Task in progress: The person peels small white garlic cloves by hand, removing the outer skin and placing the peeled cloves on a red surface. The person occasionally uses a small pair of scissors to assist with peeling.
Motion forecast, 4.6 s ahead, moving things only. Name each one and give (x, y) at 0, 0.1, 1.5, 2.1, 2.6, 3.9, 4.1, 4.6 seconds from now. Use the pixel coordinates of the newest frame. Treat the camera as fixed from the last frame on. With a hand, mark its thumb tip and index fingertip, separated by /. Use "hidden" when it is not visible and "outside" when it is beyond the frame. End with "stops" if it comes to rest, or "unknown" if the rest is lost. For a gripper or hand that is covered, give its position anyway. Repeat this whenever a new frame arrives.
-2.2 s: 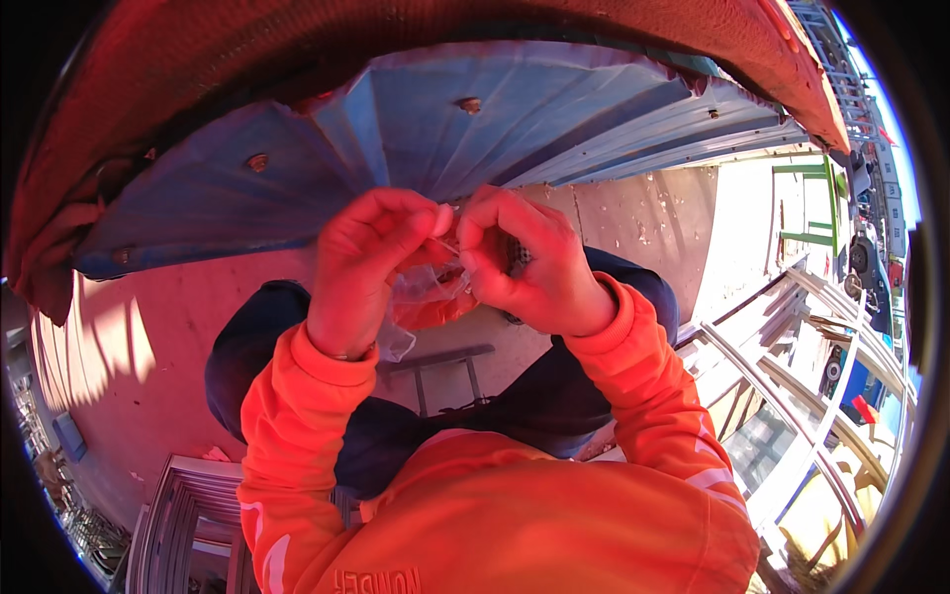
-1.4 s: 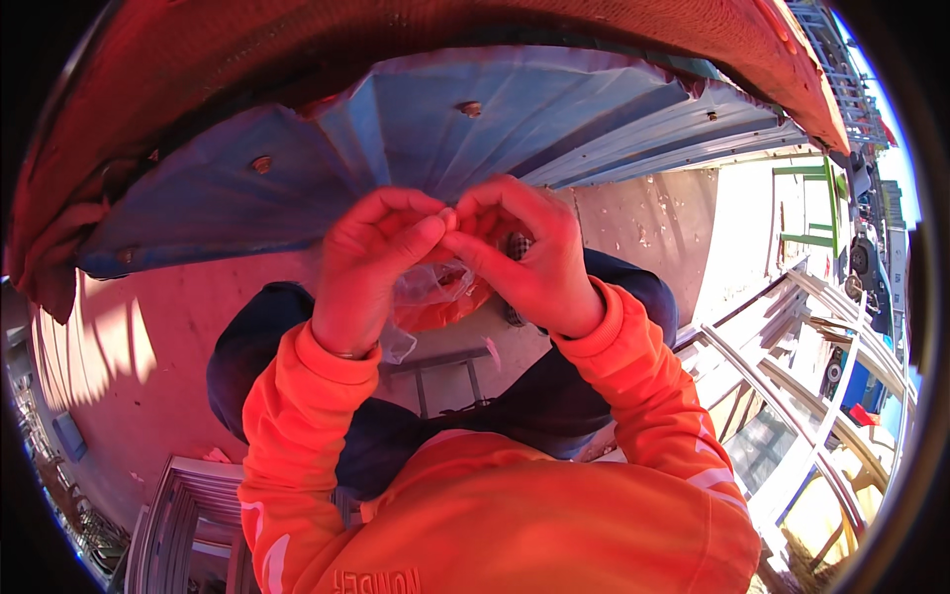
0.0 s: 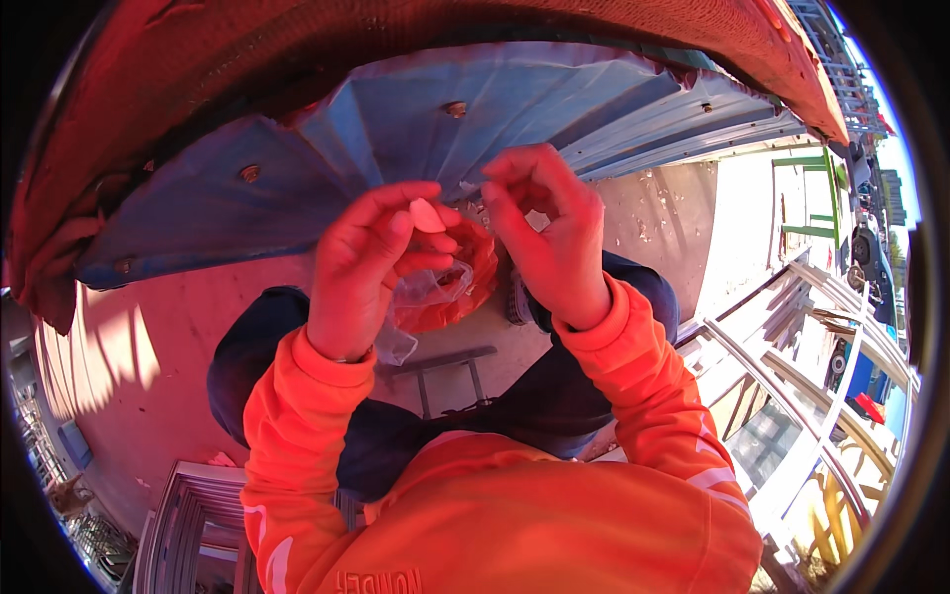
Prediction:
peeled garlic clove: (426, 215) (427, 215) (433, 239) hidden hidden hidden hidden hidden
small white garlic clove: hidden hidden hidden hidden hidden outside outside (514, 191)
left hand: (400, 209)/(432, 191) (399, 209)/(432, 190) (424, 245)/(431, 229) (439, 351)/(432, 327) (355, 301)/(328, 274) (476, 243)/(480, 232) (484, 242)/(490, 230) (453, 235)/(441, 172)
right hand: (488, 194)/(492, 181) (485, 197)/(488, 182) (472, 197)/(482, 188) (452, 209)/(457, 202) (448, 208)/(457, 204) outside outside (527, 215)/(531, 167)

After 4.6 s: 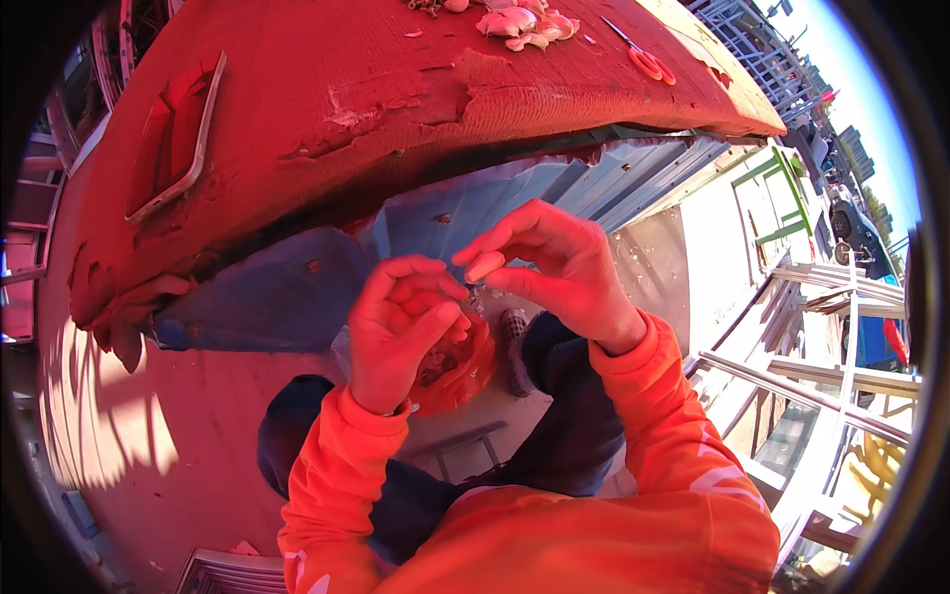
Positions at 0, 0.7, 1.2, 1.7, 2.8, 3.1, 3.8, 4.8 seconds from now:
small white garlic clove: (484, 266) (465, 285) (462, 286) (465, 283) (466, 285) (466, 285) (474, 269) (456, 284)
left hand: (451, 303)/(438, 263) (448, 296)/(444, 283) (438, 295)/(442, 281) (449, 294)/(451, 276) (452, 291)/(451, 279) (448, 290)/(451, 278) (454, 300)/(447, 305) (450, 292)/(443, 275)
right hand: (495, 280)/(491, 249) (471, 295)/(470, 275) (467, 293)/(467, 276) (466, 294)/(470, 275) (467, 299)/(474, 280) (466, 293)/(474, 281) (481, 274)/(477, 254) (474, 297)/(478, 276)

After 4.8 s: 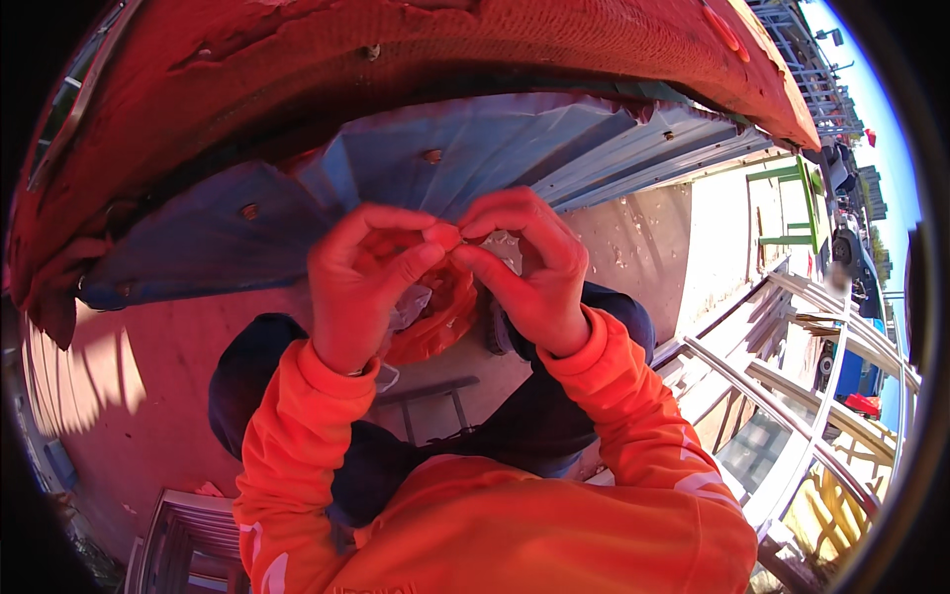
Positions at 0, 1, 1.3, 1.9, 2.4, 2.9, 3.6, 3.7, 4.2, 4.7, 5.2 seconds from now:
small white garlic clove: (442, 238) (439, 240) (430, 229) (444, 239) (443, 234) (419, 224) (455, 242) (453, 246) (461, 234) (457, 247) (461, 243)
left hand: (433, 247)/(426, 224) (443, 254)/(420, 232) (421, 235)/(416, 223) (430, 238)/(446, 219) (433, 242)/(443, 218) (396, 216)/(426, 215) (436, 244)/(436, 242) (427, 245)/(426, 241) (435, 249)/(435, 229) (425, 254)/(427, 248) (436, 251)/(432, 228)
right hand: (463, 256)/(471, 232) (467, 250)/(477, 244) (454, 288)/(456, 277) (462, 257)/(462, 225) (460, 258)/(473, 245) (477, 264)/(483, 255) (457, 258)/(454, 226) (459, 261)/(453, 233) (465, 241)/(466, 228) (462, 248)/(465, 239) (474, 247)/(463, 232)

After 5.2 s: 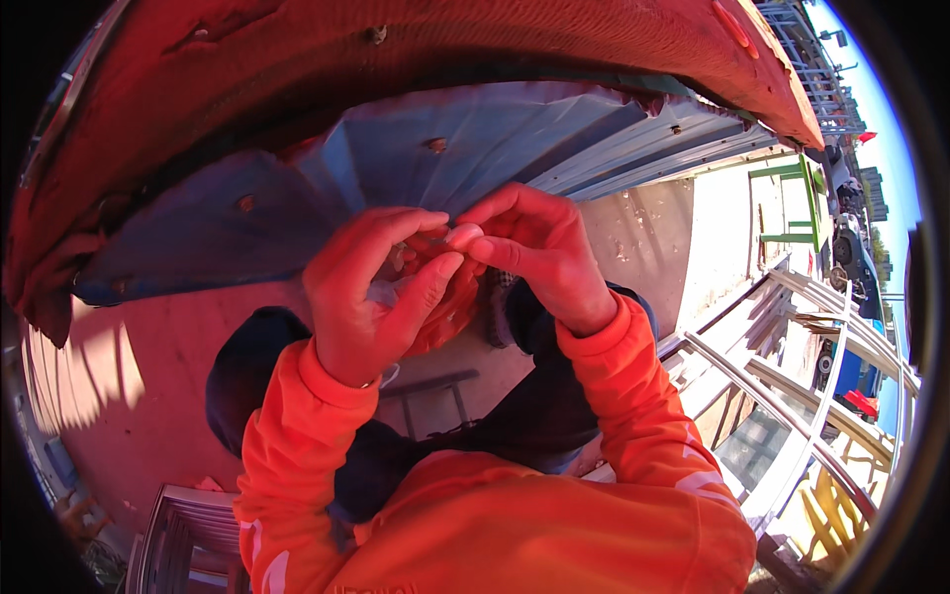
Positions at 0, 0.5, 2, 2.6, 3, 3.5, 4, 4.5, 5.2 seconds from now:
small white garlic clove: (465, 236) (460, 233) (446, 241) (448, 239) (447, 236) (446, 237) (424, 220) (440, 234) (442, 238)
left hand: (438, 244)/(435, 221) (445, 231)/(442, 222) (436, 250)/(446, 225) (437, 249)/(446, 230) (434, 243)/(447, 228) (434, 245)/(445, 226) (409, 218)/(432, 205) (434, 237)/(449, 217) (430, 239)/(444, 220)
right hand: (478, 241)/(467, 225) (476, 237)/(459, 226) (465, 253)/(462, 235) (462, 251)/(467, 241) (463, 248)/(464, 240) (468, 247)/(469, 238) (479, 243)/(484, 235) (469, 249)/(467, 231) (454, 254)/(456, 238)

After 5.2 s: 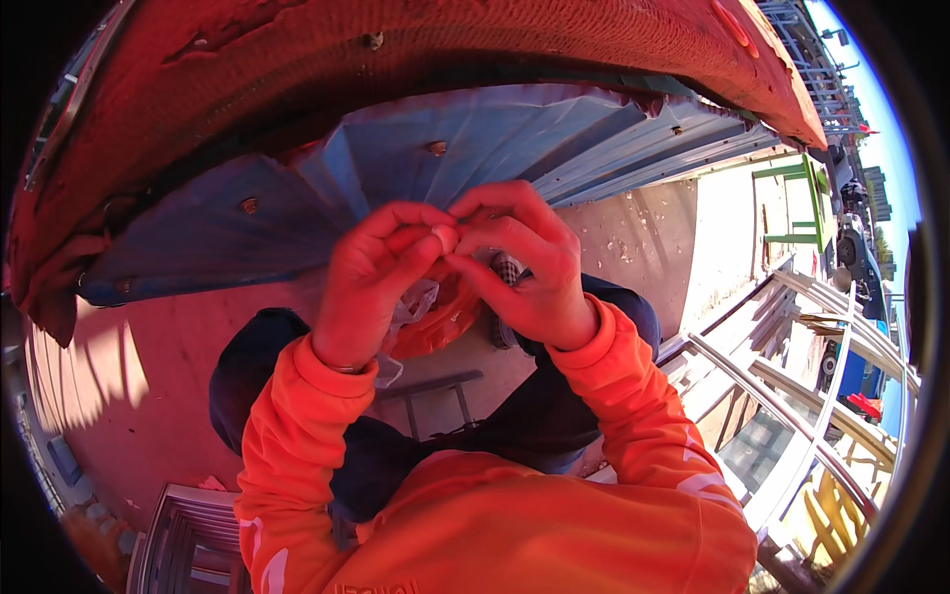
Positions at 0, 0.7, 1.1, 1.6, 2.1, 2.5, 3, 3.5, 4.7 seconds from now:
left hand: (432, 240)/(446, 222) (433, 237)/(444, 220) (430, 236)/(442, 221) (414, 224)/(434, 205) (426, 227)/(438, 210) (438, 237)/(443, 218) (424, 225)/(435, 211) (425, 233)/(440, 198) (434, 247)/(444, 210)
right hand: (456, 255)/(458, 240) (453, 250)/(456, 237) (457, 253)/(462, 239) (481, 233)/(482, 219) (473, 245)/(480, 232) (464, 239)/(471, 234) (494, 238)/(494, 231) (463, 246)/(456, 221) (454, 261)/(455, 240)

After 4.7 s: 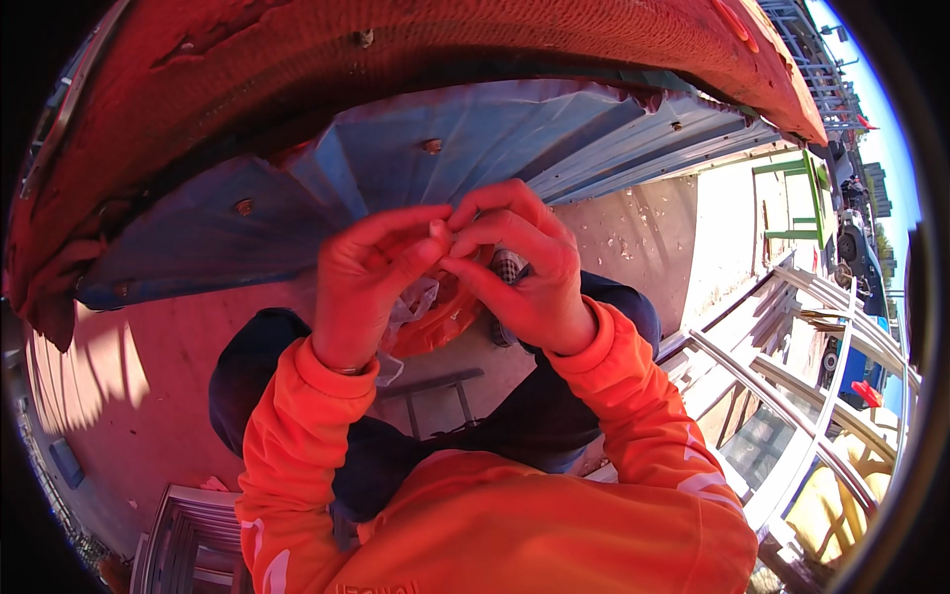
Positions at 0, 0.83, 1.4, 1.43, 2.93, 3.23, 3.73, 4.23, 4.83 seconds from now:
right hand: (451, 260)/(452, 239) (453, 264)/(456, 235) (460, 262)/(459, 249) (459, 270)/(457, 258) (457, 249)/(456, 219) (453, 254)/(459, 227) (454, 254)/(453, 232) (464, 247)/(461, 243) (457, 259)/(456, 230)

